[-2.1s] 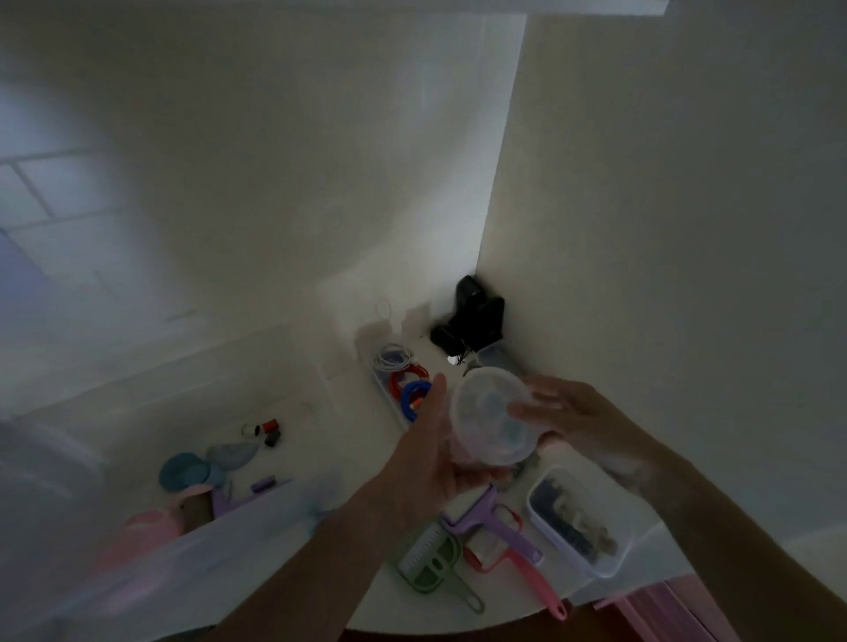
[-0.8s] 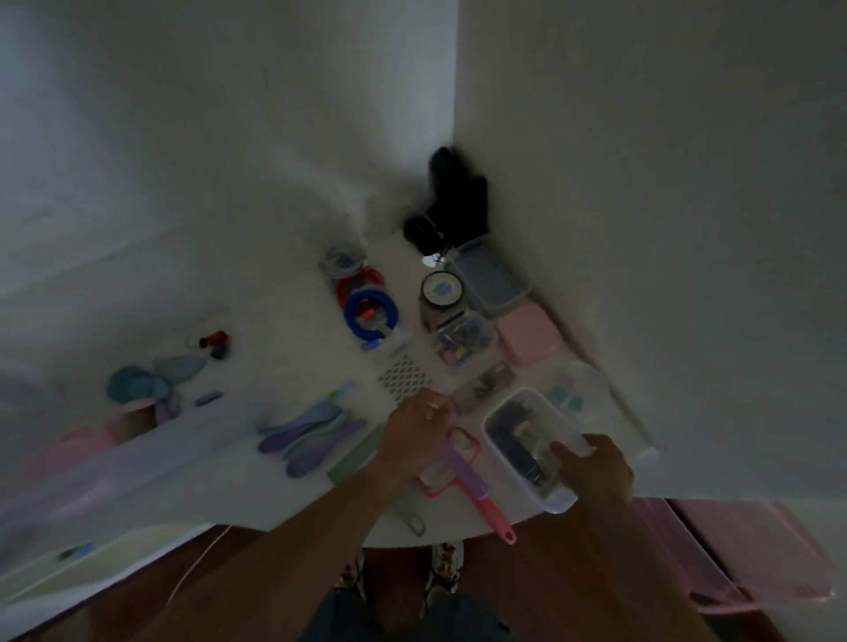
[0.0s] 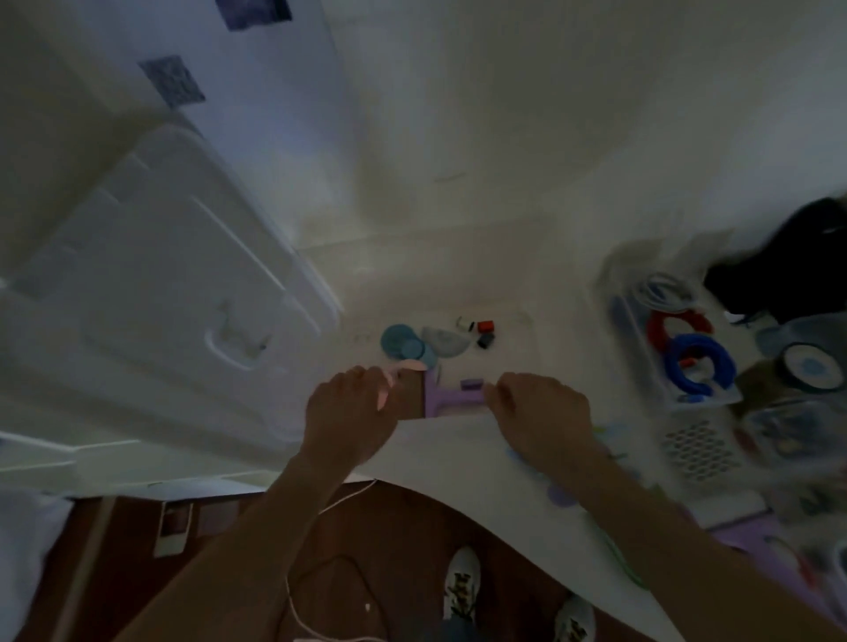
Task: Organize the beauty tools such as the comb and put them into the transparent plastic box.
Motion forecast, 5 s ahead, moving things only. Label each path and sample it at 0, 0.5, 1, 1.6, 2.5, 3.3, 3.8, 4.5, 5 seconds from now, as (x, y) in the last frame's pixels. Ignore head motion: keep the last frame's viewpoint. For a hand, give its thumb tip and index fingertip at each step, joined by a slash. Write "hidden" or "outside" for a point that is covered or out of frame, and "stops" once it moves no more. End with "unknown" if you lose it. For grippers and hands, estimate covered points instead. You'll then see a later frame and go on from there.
pink plastic spoon: hidden (389, 357) (407, 362) (454, 325) (596, 443) (632, 439) (669, 469) (667, 476) (690, 476)
bunch of purple and blue plastic spoons: (559, 455) (559, 455) (559, 455) (559, 455) (540, 454) (559, 443) (615, 484) (630, 485) (645, 484)
clear zip bag with blue seal and yellow slider: (569, 462) (569, 462) (569, 462) (569, 462) (569, 462) (569, 462) (569, 462) (592, 466) (592, 465)
left hand: (394, 383)/(381, 397) (398, 395)/(383, 411) (413, 375)/(402, 359) (465, 323)/(455, 320) (534, 457)/(505, 440) (527, 445)/(524, 446) (587, 465)/(588, 476) (582, 473)/(574, 464) (569, 463)/(573, 444)
right hand: (490, 382)/(506, 401) (493, 380)/(507, 409) (450, 370)/(438, 349) (457, 331)/(465, 317) (601, 462)/(596, 440) (625, 449)/(641, 447) (612, 456)/(618, 473) (603, 457)/(618, 478) (625, 471)/(627, 481)

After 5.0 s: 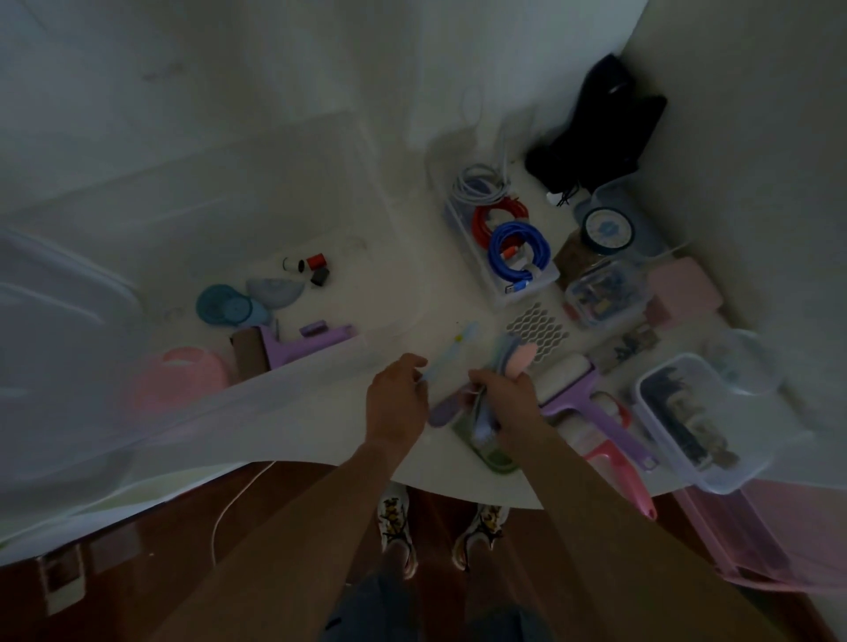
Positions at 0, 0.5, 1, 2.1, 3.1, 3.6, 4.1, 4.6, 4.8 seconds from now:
pink plastic spoon: (520, 361) (632, 319) (840, 236) outside outside (766, 184) outside (688, 218) (746, 188)
bunch of purple and blue plastic spoons: (495, 377) (578, 294) (698, 207) (776, 143) outside (634, 172) outside (564, 182) (611, 175)
clear zip bag with blue seal and yellow slider: (449, 375) (498, 367) (508, 331) (569, 261) (605, 295) (519, 314) (590, 222) (507, 293) (508, 297)
left hand: (422, 381)/(423, 362) (438, 336)/(450, 320) (404, 279)/(419, 261) (540, 272)/(541, 268) (602, 225)/(602, 210) (579, 222)/(568, 212) (399, 243)/(399, 240) (429, 238)/(424, 234) (418, 254)/(407, 251)
right hand: (470, 373)/(474, 382) (549, 346)/(589, 321) (666, 272)/(726, 278) (680, 172)/(711, 222) (778, 154)/(751, 193) (600, 223)/(599, 207) (825, 115)/(789, 171) (546, 239)/(648, 267) (562, 252)/(621, 207)

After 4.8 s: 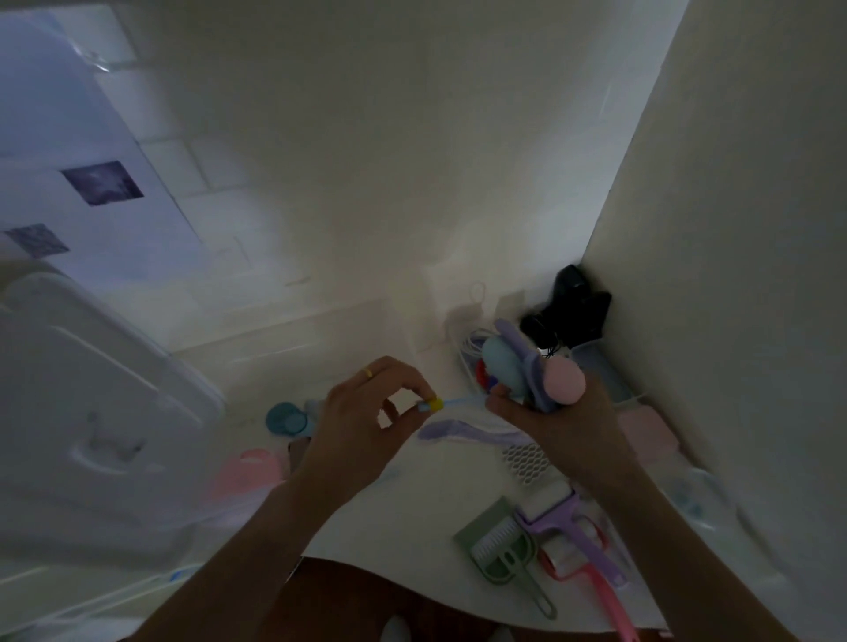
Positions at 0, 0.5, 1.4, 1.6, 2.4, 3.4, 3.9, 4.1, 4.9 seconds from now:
pink plastic spoon: (562, 381) (523, 369) (558, 360) (520, 363) (516, 356) (616, 383) (607, 389) (660, 391) (583, 410)
bunch of purple and blue plastic spoons: (517, 368) (476, 362) (514, 356) (478, 368) (477, 366) (571, 369) (568, 371) (623, 372) (545, 399)
clear zip bag with blue seal and yellow slider: (470, 421) (464, 440) (461, 425) (446, 413) (476, 436) (454, 372) (508, 410) (508, 421) (486, 415)
left hand: (429, 399)/(424, 398) (448, 402)/(433, 389) (414, 394)/(407, 375) (416, 392)/(410, 368) (436, 400)/(421, 371) (430, 376)/(408, 353) (525, 389)/(518, 386) (456, 422)/(449, 413) (474, 407)/(474, 409)
right hand: (496, 401)/(512, 386) (457, 401)/(468, 373) (488, 389)/(494, 355) (467, 411)/(485, 387) (467, 420)/(470, 393) (536, 390)/(540, 403) (535, 393)/(540, 400) (578, 386)/(581, 382) (502, 403)/(509, 411)

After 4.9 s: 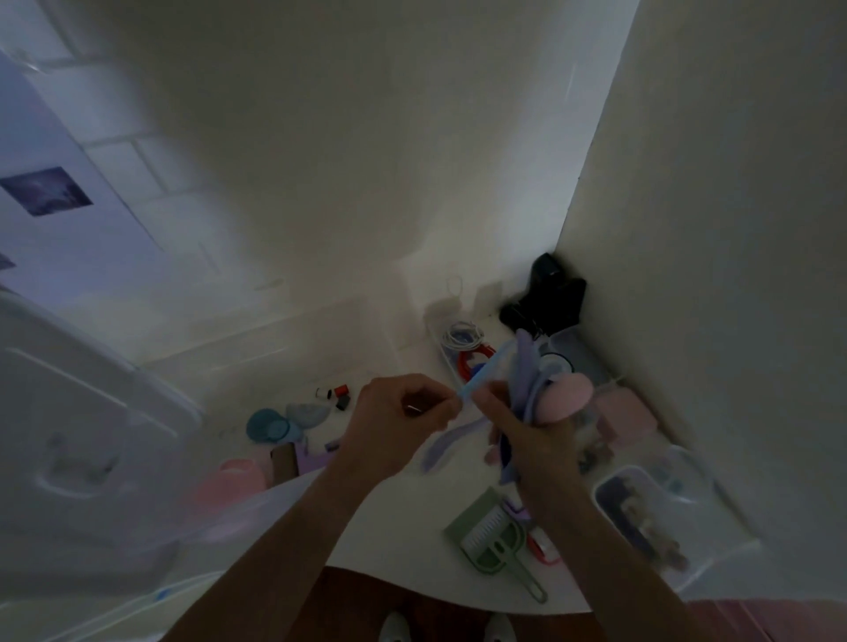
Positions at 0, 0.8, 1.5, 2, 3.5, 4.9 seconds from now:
pink plastic spoon: (561, 400) (581, 382) (519, 418) (509, 405) (482, 416) (457, 417)
bunch of purple and blue plastic spoons: (523, 390) (541, 377) (505, 470) (498, 465) (461, 461) (446, 466)
clear zip bag with blue seal and yellow slider: (466, 410) (458, 403) (456, 419) (473, 441) (466, 456) (457, 446)
left hand: (453, 403)/(454, 406) (428, 387)/(407, 393) (442, 404)/(449, 408) (461, 466)/(477, 401) (447, 467)/(459, 400) (416, 438)/(479, 393)
right hand: (481, 398)/(489, 405) (508, 390)/(502, 388) (465, 447)/(468, 457) (456, 446)/(460, 445) (455, 449)/(464, 449) (492, 434)/(485, 416)

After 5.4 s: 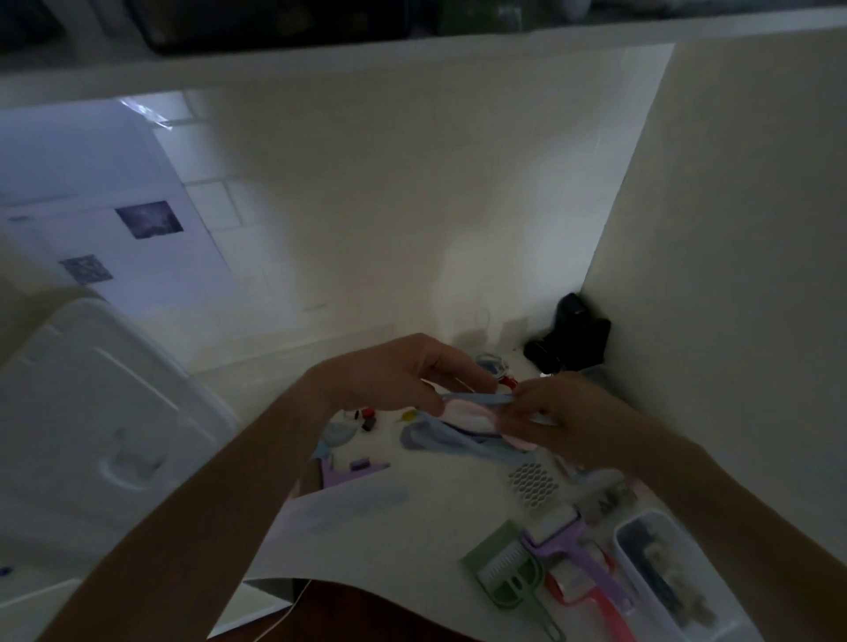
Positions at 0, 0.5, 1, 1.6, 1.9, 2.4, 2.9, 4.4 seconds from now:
pink plastic spoon: (470, 413) hidden hidden (502, 374) (496, 393) (485, 461) (436, 414) hidden
bunch of purple and blue plastic spoons: (459, 441) (471, 438) (472, 408) (489, 404) (486, 421) (464, 486) (418, 435) (387, 536)
clear zip bag with blue seal and yellow slider: (466, 426) (476, 421) (481, 384) (497, 384) (490, 400) (487, 470) (427, 413) (390, 522)
left hand: (433, 407)/(486, 380) (428, 391)/(465, 405) (442, 375)/(448, 322) (430, 362)/(441, 360) (433, 365)/(446, 371) (459, 417)/(452, 411) (347, 365)/(359, 371) (376, 573)/(374, 531)
right hand: (499, 419)/(522, 430) (500, 413)/(501, 416) (519, 391)/(519, 385) (574, 362)/(565, 365) (558, 381)/(551, 380) (451, 396)/(451, 393) (507, 413)/(508, 408) (416, 571)/(412, 529)

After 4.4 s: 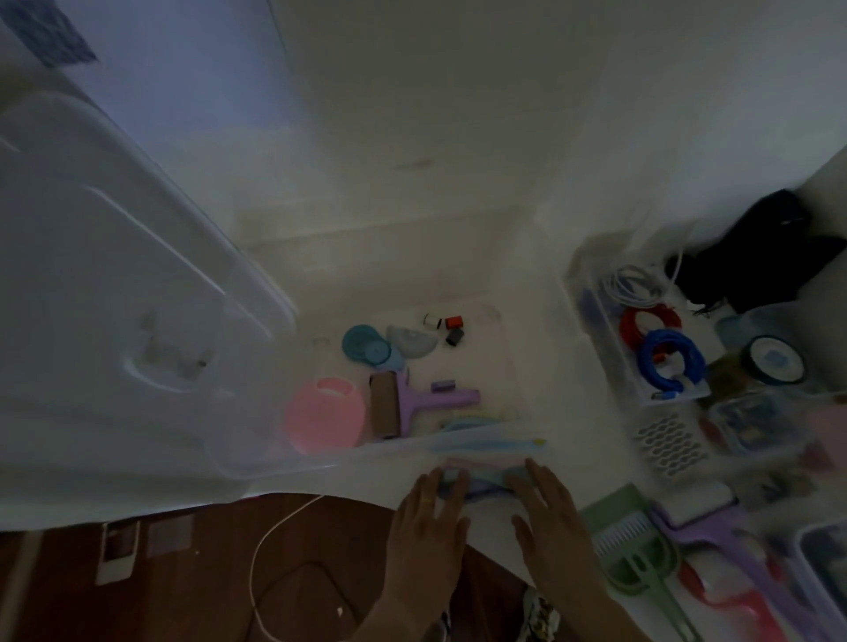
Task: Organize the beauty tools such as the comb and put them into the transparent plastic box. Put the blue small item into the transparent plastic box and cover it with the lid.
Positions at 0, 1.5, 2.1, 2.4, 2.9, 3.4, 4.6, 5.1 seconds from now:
purple lint roller with brown roll: (410, 401) (410, 411) (496, 344) (691, 477) (590, 455) (595, 462) hidden hidden
blue dotted toothbrush: (470, 424) (436, 423) (539, 353) (773, 471) (647, 470) hidden hidden hidden
teal and blue plastic scoops: (369, 347) (369, 347) (369, 347) (369, 347) (369, 347) (369, 347) (355, 332) (335, 325)
translucent gray semicircular piece: (413, 342) (413, 342) (413, 342) (413, 342) (413, 342) (413, 342) (398, 345) (392, 321)
left hand: (469, 527)/(466, 475) (413, 417)/(416, 394) (510, 329)/(512, 295) (662, 459)/(653, 399) (591, 520)/(604, 477) (571, 437)/(571, 417) (352, 340)/(340, 327) (341, 318)/(337, 320)
right hand: (512, 527)/(511, 479) (469, 429)/(472, 407) (570, 361)/(550, 328) (794, 531)/(767, 519) (632, 496)/(635, 510) (611, 424)/(609, 399) (410, 336)/(412, 329) (390, 319)/(393, 324)

